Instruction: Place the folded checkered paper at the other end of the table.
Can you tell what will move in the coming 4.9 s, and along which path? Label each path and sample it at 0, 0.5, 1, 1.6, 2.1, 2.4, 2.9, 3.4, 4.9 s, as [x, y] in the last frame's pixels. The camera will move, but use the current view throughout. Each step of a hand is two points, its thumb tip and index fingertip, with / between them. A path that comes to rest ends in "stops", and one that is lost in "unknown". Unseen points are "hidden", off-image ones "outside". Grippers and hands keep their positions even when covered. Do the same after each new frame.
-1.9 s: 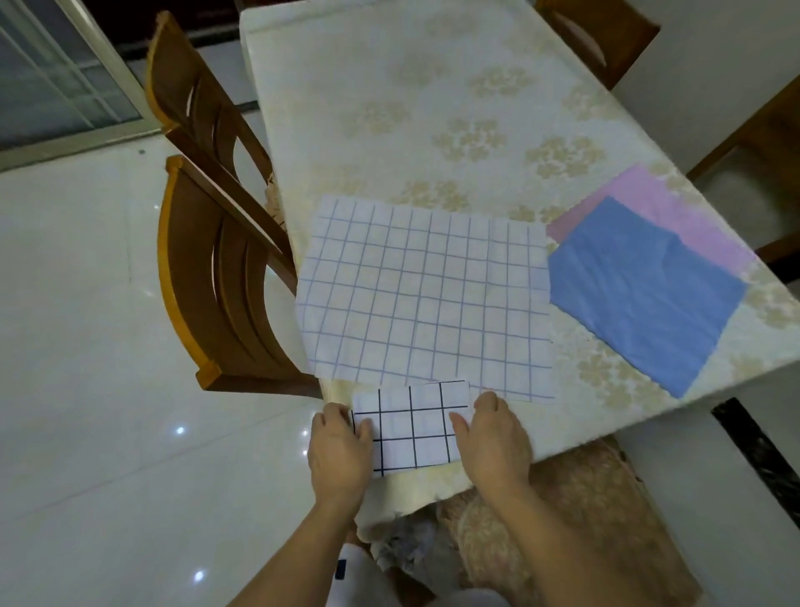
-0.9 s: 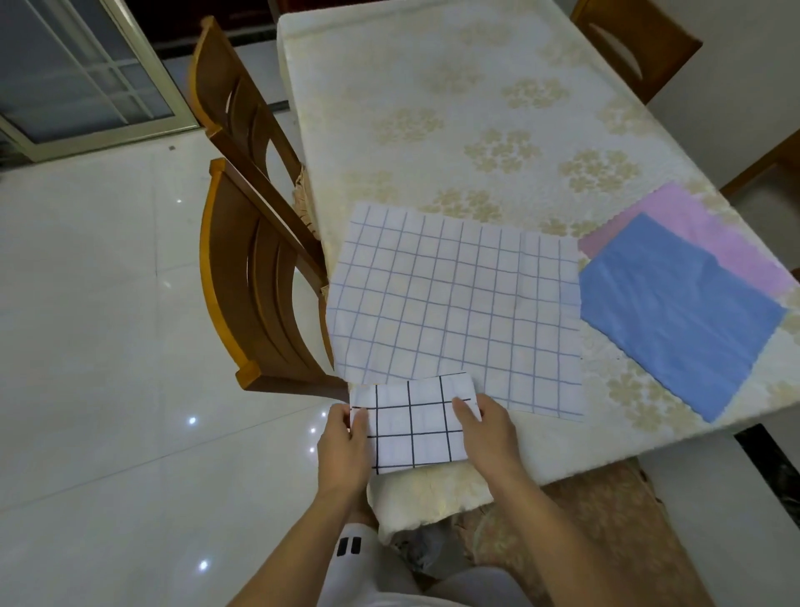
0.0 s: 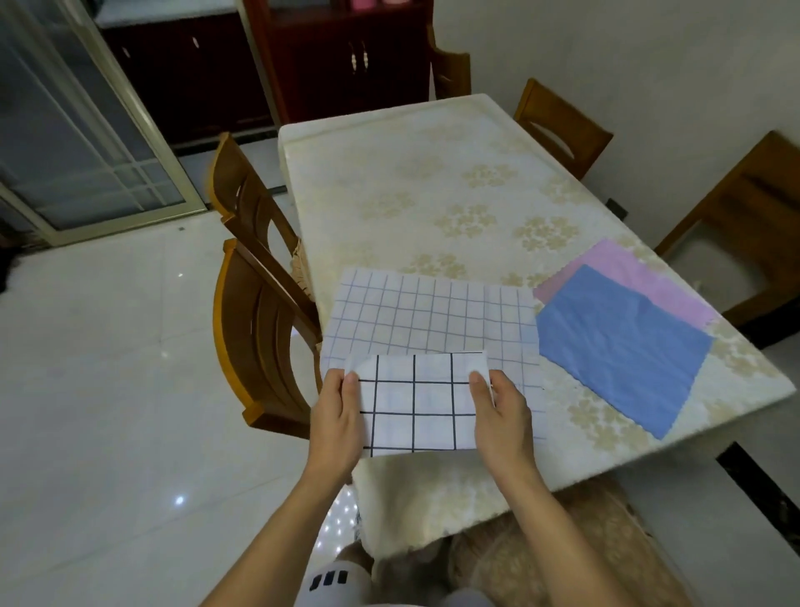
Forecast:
small folded checkered paper: [416, 402] [310, 407] [121, 421] outside [30, 309] [68, 250] [79, 203] [66, 157] [217, 92]
left hand: [351, 374]/[364, 388] [232, 396]/[248, 413] [33, 429]/[35, 457] outside outside [4, 248]/[14, 260] [32, 203]/[35, 208] [31, 155]/[33, 162] [199, 76]/[199, 82]
right hand: [473, 371]/[471, 394] [366, 367]/[364, 387] [164, 365]/[170, 387] [19, 345]/[39, 364] [69, 271]/[70, 285] [104, 219]/[104, 229] [111, 178]/[113, 190] [98, 142]/[92, 146] [245, 91]/[239, 96]

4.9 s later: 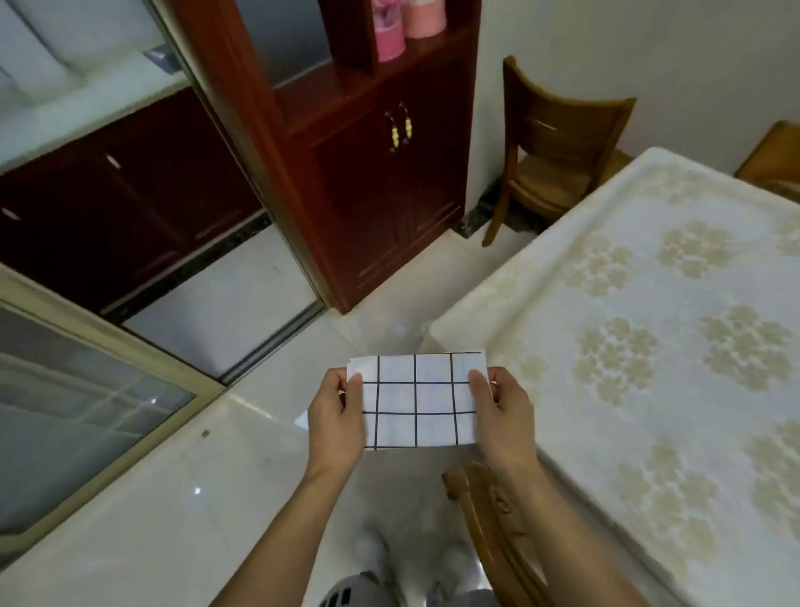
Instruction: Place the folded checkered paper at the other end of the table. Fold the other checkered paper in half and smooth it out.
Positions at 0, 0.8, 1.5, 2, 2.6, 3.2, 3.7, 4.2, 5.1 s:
small folded checkered paper: [416, 399] [531, 354] [566, 362] [557, 362] [565, 363] [565, 363] [565, 363] [565, 363] hidden
left hand: [356, 377]/[361, 389] [497, 315]/[494, 322] [537, 325]/[538, 320] [529, 328]/[527, 324] [528, 314]/[525, 307] [624, 244]/[646, 208] outside unknown
right hand: [476, 374]/[471, 391] [592, 370]/[578, 386] [620, 383]/[609, 403] [606, 383]/[602, 401] [620, 391]/[624, 403] [661, 258]/[724, 247] outside unknown

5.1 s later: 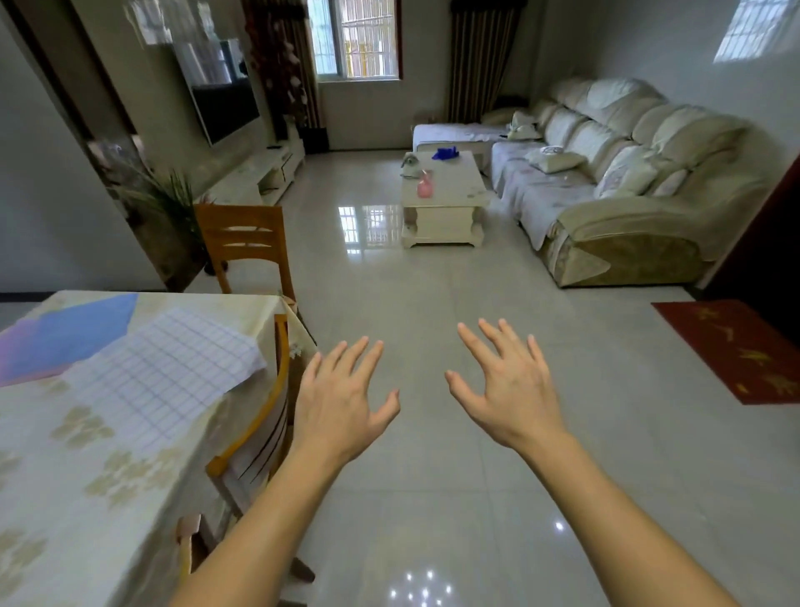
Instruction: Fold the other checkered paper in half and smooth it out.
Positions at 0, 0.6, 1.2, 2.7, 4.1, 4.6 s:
left hand: [396, 390]/[375, 345] [349, 288]/[338, 264] [356, 259]/[349, 243] [334, 204]/[321, 200] [214, 260]/[195, 272] [231, 298]/[223, 313]
right hand: [452, 375]/[464, 330] [381, 275]/[394, 253] [380, 249]/[392, 236] [347, 197]/[347, 194] [195, 245]/[178, 254] [193, 285]/[183, 295]

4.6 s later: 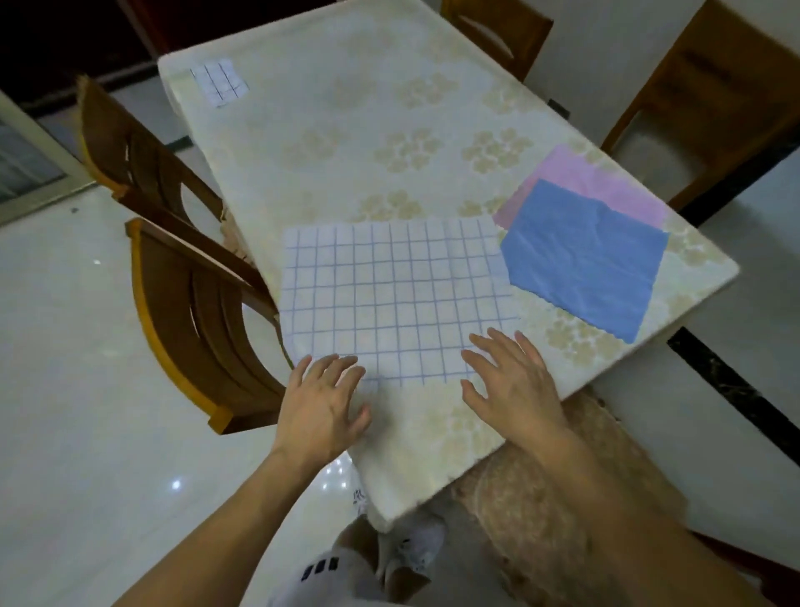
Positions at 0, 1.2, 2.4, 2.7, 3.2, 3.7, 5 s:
large checkered paper sheet: [396, 298] [396, 298] [398, 291] [405, 312] [415, 363] [407, 344] [405, 329]
left hand: [368, 407]/[357, 377] [363, 373]/[360, 365] [352, 375]/[345, 358] [337, 413]/[328, 381] [321, 463]/[310, 444] [301, 395]/[296, 391] [316, 297]/[317, 284]
right hand: [469, 379]/[470, 358] [447, 364]/[451, 367] [466, 346]/[469, 350] [484, 370]/[487, 371] [538, 426]/[541, 430] [545, 352]/[542, 358] [485, 284]/[482, 277]

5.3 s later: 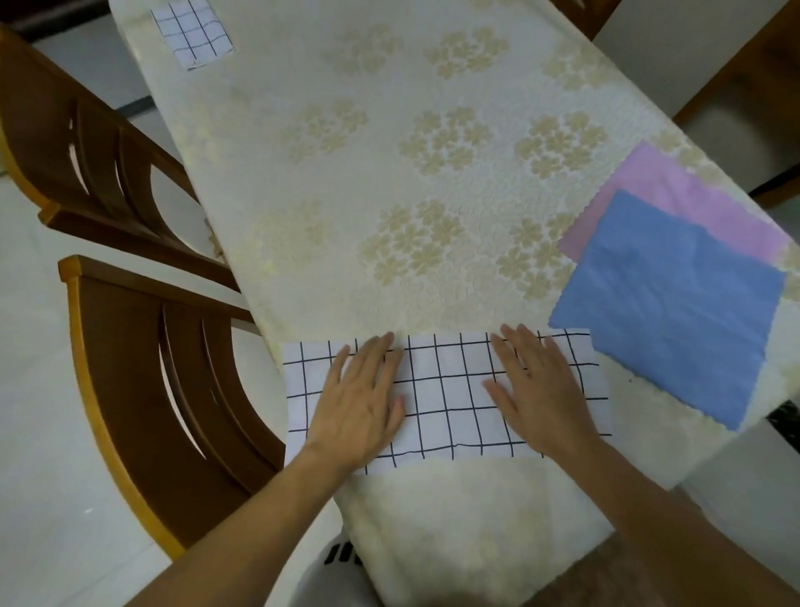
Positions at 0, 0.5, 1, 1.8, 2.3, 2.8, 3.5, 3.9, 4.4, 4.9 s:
large checkered paper sheet: [445, 395] [447, 404] [445, 405] [440, 403] [466, 414] [466, 414] [481, 396] [486, 399] [488, 393] [502, 388]
left hand: [400, 393]/[394, 349] [397, 431]/[384, 378] [416, 439]/[397, 385] [380, 400]/[361, 351] [455, 393]/[461, 344] [565, 369]/[589, 360] [582, 367]/[610, 367] [584, 368]/[602, 364] [610, 367]/[607, 363] [633, 354]/[622, 351]
right hand: [491, 377]/[501, 337] [506, 416]/[524, 366] [493, 416]/[514, 364] [520, 382]/[541, 337] [609, 399]/[627, 374] [645, 447]/[660, 444] [610, 452]/[628, 460] [604, 447]/[634, 469] [605, 445]/[625, 456] [641, 451]/[642, 457]

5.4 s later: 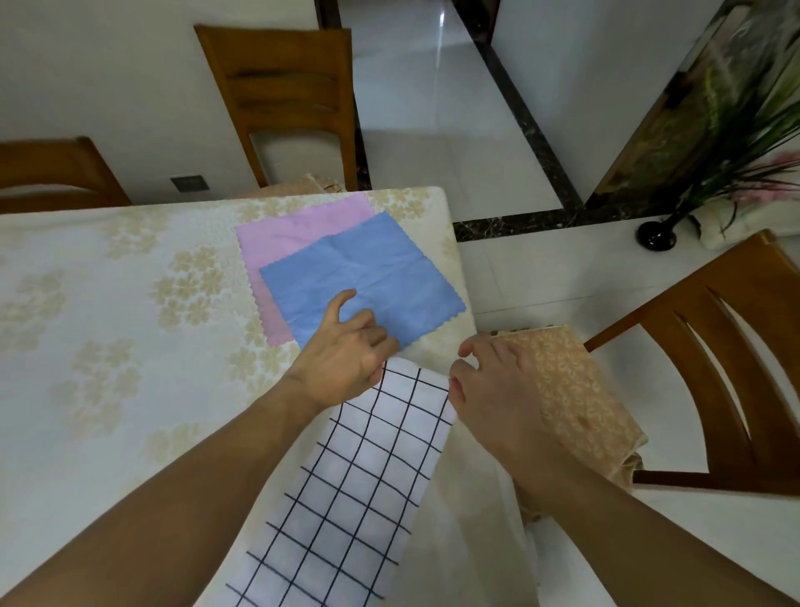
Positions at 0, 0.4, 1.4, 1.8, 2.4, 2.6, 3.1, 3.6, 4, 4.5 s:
large checkered paper sheet: [350, 494] [355, 544] outside [305, 600] [313, 591] [317, 594] [330, 593] [325, 589] [324, 577] [320, 592]
left hand: [368, 354]/[376, 352] [361, 358]/[363, 357] outside/[218, 605] outside outside [292, 572]/[306, 526] [338, 535]/[345, 478] [337, 530]/[338, 470] [309, 586]/[302, 519] [293, 561]/[301, 505]
right hand: [462, 375]/[463, 381] [474, 397]/[474, 401] outside outside outside [349, 601]/[360, 570] [353, 564]/[394, 498] [326, 579]/[375, 509] outside/[354, 548] outside/[365, 541]

